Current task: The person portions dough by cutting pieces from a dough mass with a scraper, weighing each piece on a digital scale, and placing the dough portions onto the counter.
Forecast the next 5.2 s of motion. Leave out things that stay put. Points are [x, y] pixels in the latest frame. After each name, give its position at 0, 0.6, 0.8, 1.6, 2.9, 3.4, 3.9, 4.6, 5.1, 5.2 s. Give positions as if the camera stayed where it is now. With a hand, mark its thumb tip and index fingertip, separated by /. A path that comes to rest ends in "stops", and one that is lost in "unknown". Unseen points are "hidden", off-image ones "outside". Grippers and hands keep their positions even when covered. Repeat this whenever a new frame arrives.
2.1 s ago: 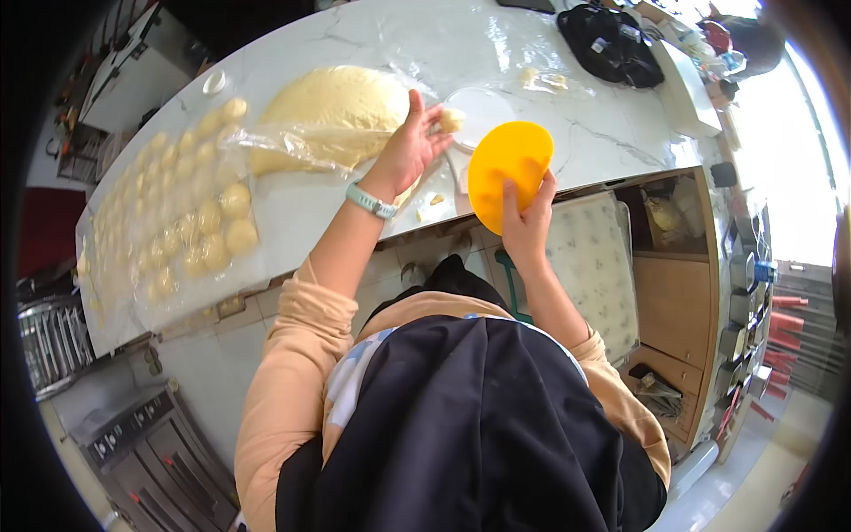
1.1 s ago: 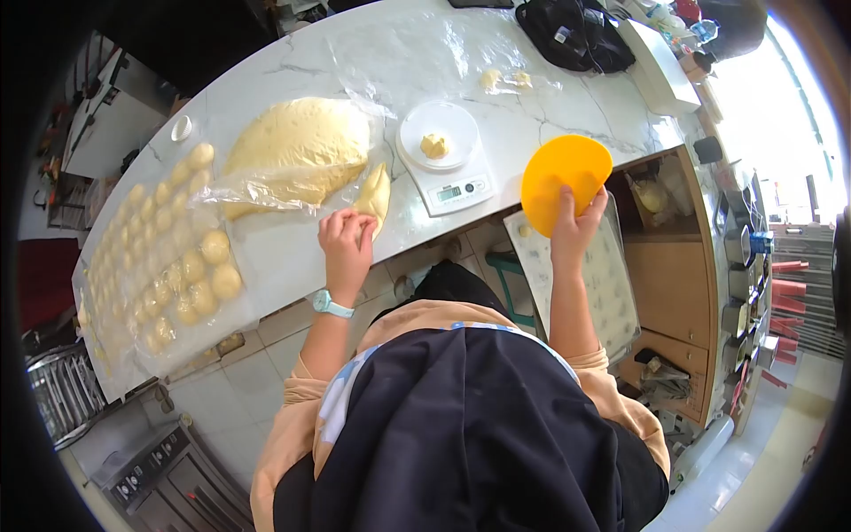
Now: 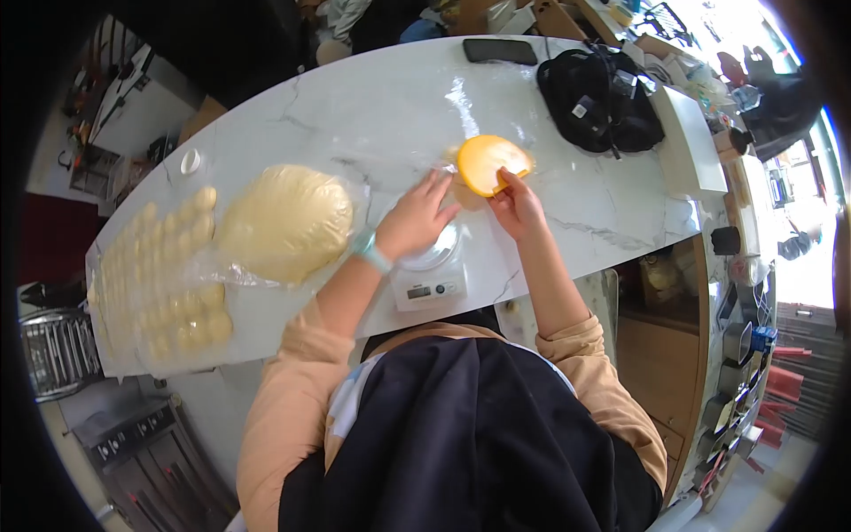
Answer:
yellow dough scraper: [492, 164] [290, 306] [308, 319] [446, 253] [485, 167] [487, 148] [411, 226] [390, 280] [516, 287] [526, 290]
strip of dough: hidden [326, 290] [326, 304] [338, 294] [343, 283] stops
small dough piece: [448, 173] [454, 156] stops
small dough piece: hidden hidden [313, 338] [388, 250] [424, 237] [424, 157] stops
left hand: [450, 204]/[448, 179] [332, 330]/[315, 318] [327, 335]/[312, 323] [341, 320]/[325, 316] [424, 242]/[431, 226] [415, 164]/[423, 149] [340, 320]/[309, 302] [337, 305]/[340, 294] [344, 271]/[344, 264] [328, 276]/[327, 272]
right hand: [505, 168]/[495, 165] [311, 312]/[301, 292] [329, 333]/[320, 315] [447, 277]/[461, 257] [502, 172]/[491, 169] [507, 154]/[496, 149] [425, 233]/[424, 211] [391, 302]/[403, 286] [514, 310]/[538, 296] [525, 311]/[548, 296]

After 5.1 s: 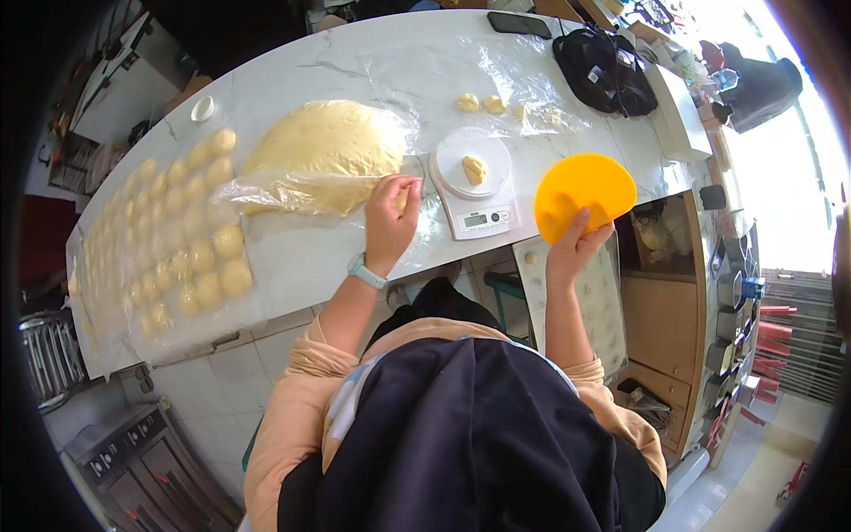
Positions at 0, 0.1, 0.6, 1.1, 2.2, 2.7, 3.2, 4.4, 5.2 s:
yellow dough scraper: [584, 196] [590, 199] [611, 164] [433, 192] [594, 151] [556, 145] [495, 163] [429, 210] [592, 160]
strip of dough: [403, 199] [403, 199] [402, 215] [394, 228] [424, 208] [424, 208] [410, 211] stops
left hand: [417, 187]/[415, 181] [404, 189]/[400, 186] [401, 244]/[381, 228] [397, 249]/[389, 247] [461, 178]/[454, 155] [472, 195]/[469, 187] [400, 251]/[384, 253] [428, 260]/[419, 254] [452, 191]/[442, 174]
right hand: [588, 212]/[600, 205] [595, 214]/[605, 207] [618, 177]/[623, 172] [454, 208]/[453, 189] [601, 166]/[607, 156] [571, 147]/[563, 142] [505, 180]/[509, 153] [450, 230]/[445, 199] [589, 173]/[605, 163]

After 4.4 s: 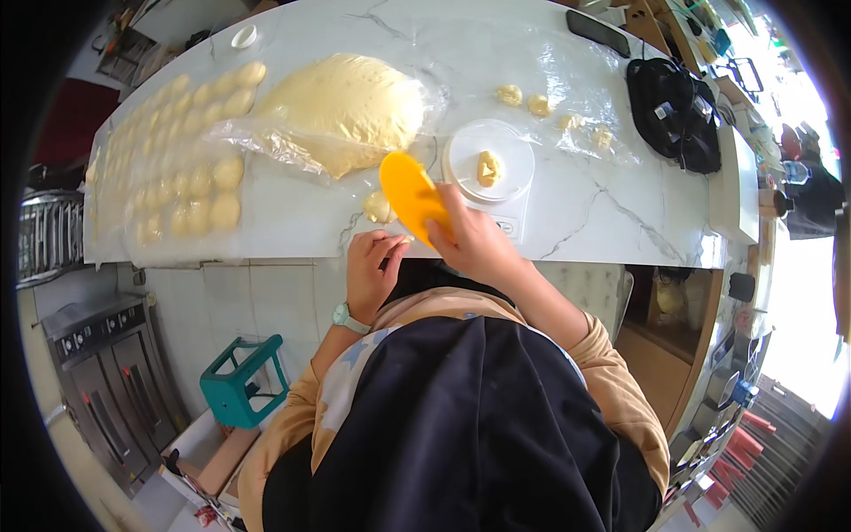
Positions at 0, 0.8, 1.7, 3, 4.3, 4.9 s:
yellow dough scraper: [415, 199] [623, 203] [593, 131] [539, 115] [438, 153] [597, 163]
strip of dough: [380, 207] [380, 207] [380, 207] [380, 207] [381, 207] [394, 188]
small dough piece: [488, 168] [488, 168] [501, 167] [473, 83] stops
left hand: [407, 250]/[400, 241] [449, 186]/[444, 164] [499, 176]/[513, 170] [407, 216]/[376, 183] [373, 215]/[374, 212] [401, 199]/[395, 177]
right hand: [431, 229]/[437, 193] [612, 217]/[638, 211] [597, 139]/[600, 129] [550, 118]/[548, 103] [440, 180]/[458, 160] [591, 176]/[615, 170]

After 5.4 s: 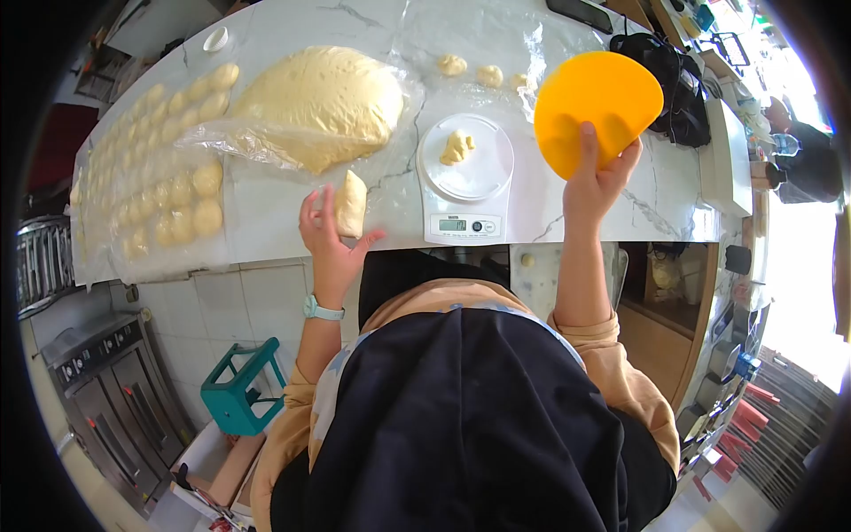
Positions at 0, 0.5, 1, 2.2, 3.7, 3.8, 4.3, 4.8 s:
yellow dough scraper: [596, 112] [285, 228] [549, 136] [594, 177] [619, 172] [629, 175] [594, 132] [578, 132]
left hand: [364, 221]/[339, 193] [346, 250]/[338, 244] [436, 154]/[441, 146] [452, 151]/[445, 136] [388, 235]/[383, 226] [375, 238]/[371, 232] [375, 169]/[368, 162] [456, 156]/[454, 142]
right hand: [591, 128]/[612, 120] [331, 247]/[321, 231] [539, 158]/[563, 145] [597, 185]/[608, 179] [618, 186]/[636, 180] [629, 187]/[645, 182] [602, 140]/[602, 129] [588, 137]/[588, 129]

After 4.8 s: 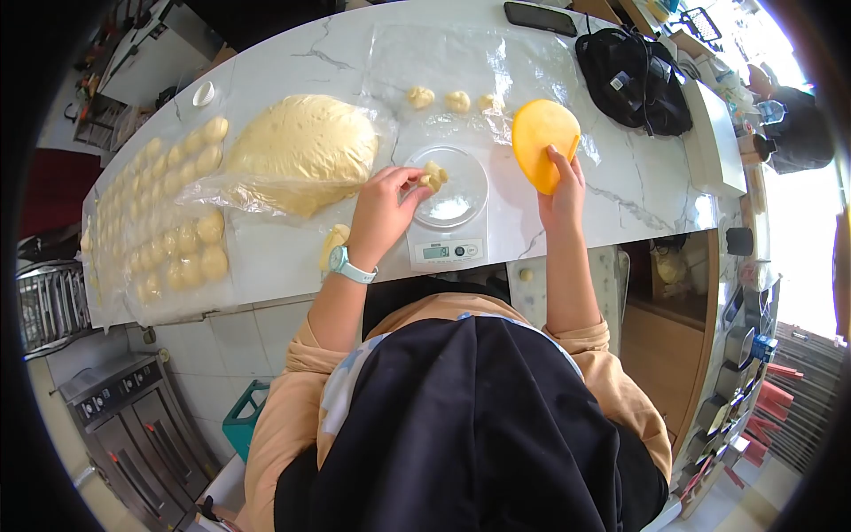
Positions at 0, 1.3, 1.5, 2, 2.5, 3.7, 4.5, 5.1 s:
yellow dough scraper: [545, 144] [544, 173] [560, 171] [541, 133] [520, 64] [342, 195] [389, 176] [513, 160]
strip of dough: [334, 246] [333, 242] [337, 244] [338, 252] hidden [327, 251] [367, 232] [337, 242]
small dough piece: [432, 176] [431, 178] [431, 178] [431, 178] [473, 145] [419, 74] stops
left hand: [425, 188]/[422, 175] [384, 254]/[380, 241] [361, 265]/[353, 257] [356, 213]/[357, 202] [481, 131]/[481, 129] [342, 269]/[312, 257] [359, 229]/[368, 211] [344, 258]/[329, 250]
right hand: [554, 148]/[556, 139] [546, 191]/[565, 176] [562, 187]/[581, 175] [551, 142]/[549, 131] [530, 71]/[525, 67] [368, 211]/[363, 180] [405, 207]/[420, 170] [513, 191]/[537, 167]

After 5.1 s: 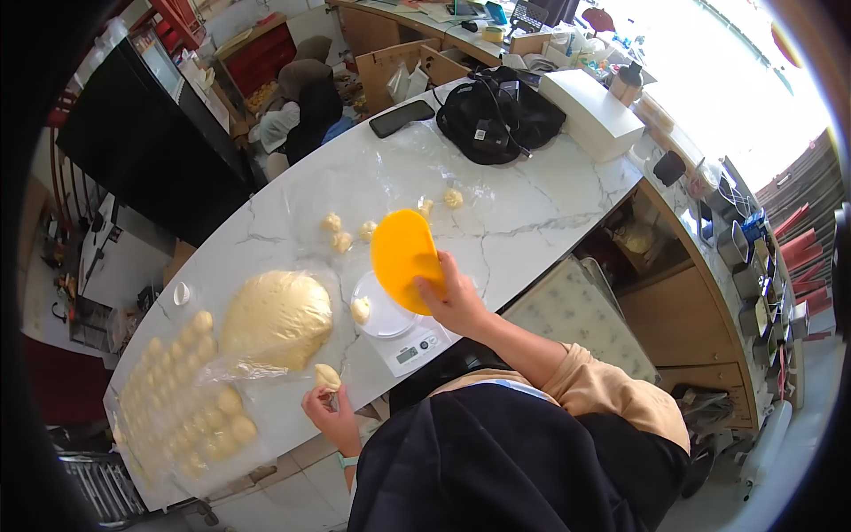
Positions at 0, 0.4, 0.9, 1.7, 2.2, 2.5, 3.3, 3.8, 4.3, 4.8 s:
yellow dough scraper: [407, 261] [388, 271] [381, 280] [386, 275] [404, 265] [400, 270] [400, 277] [422, 266] [420, 263] [418, 260]
strip of dough: [327, 378] [314, 386] [324, 390] [333, 395] [334, 399] [332, 378] [331, 367] stops
left hand: [340, 389]/[326, 387] [307, 399]/[297, 383] [320, 390]/[319, 367] [328, 386]/[333, 358] [331, 386]/[338, 362] [326, 361]/[320, 339] [323, 351]/[321, 324] [335, 373]/[329, 358] [340, 386]/[314, 374] [329, 386]/[325, 383]
right hand: [419, 283]/[427, 255] [401, 292]/[407, 264] [394, 301]/[400, 272] [400, 294]/[403, 266] [416, 285]/[424, 258] [415, 290]/[419, 263] [414, 296]/[419, 270] [434, 284]/[442, 260] unknown

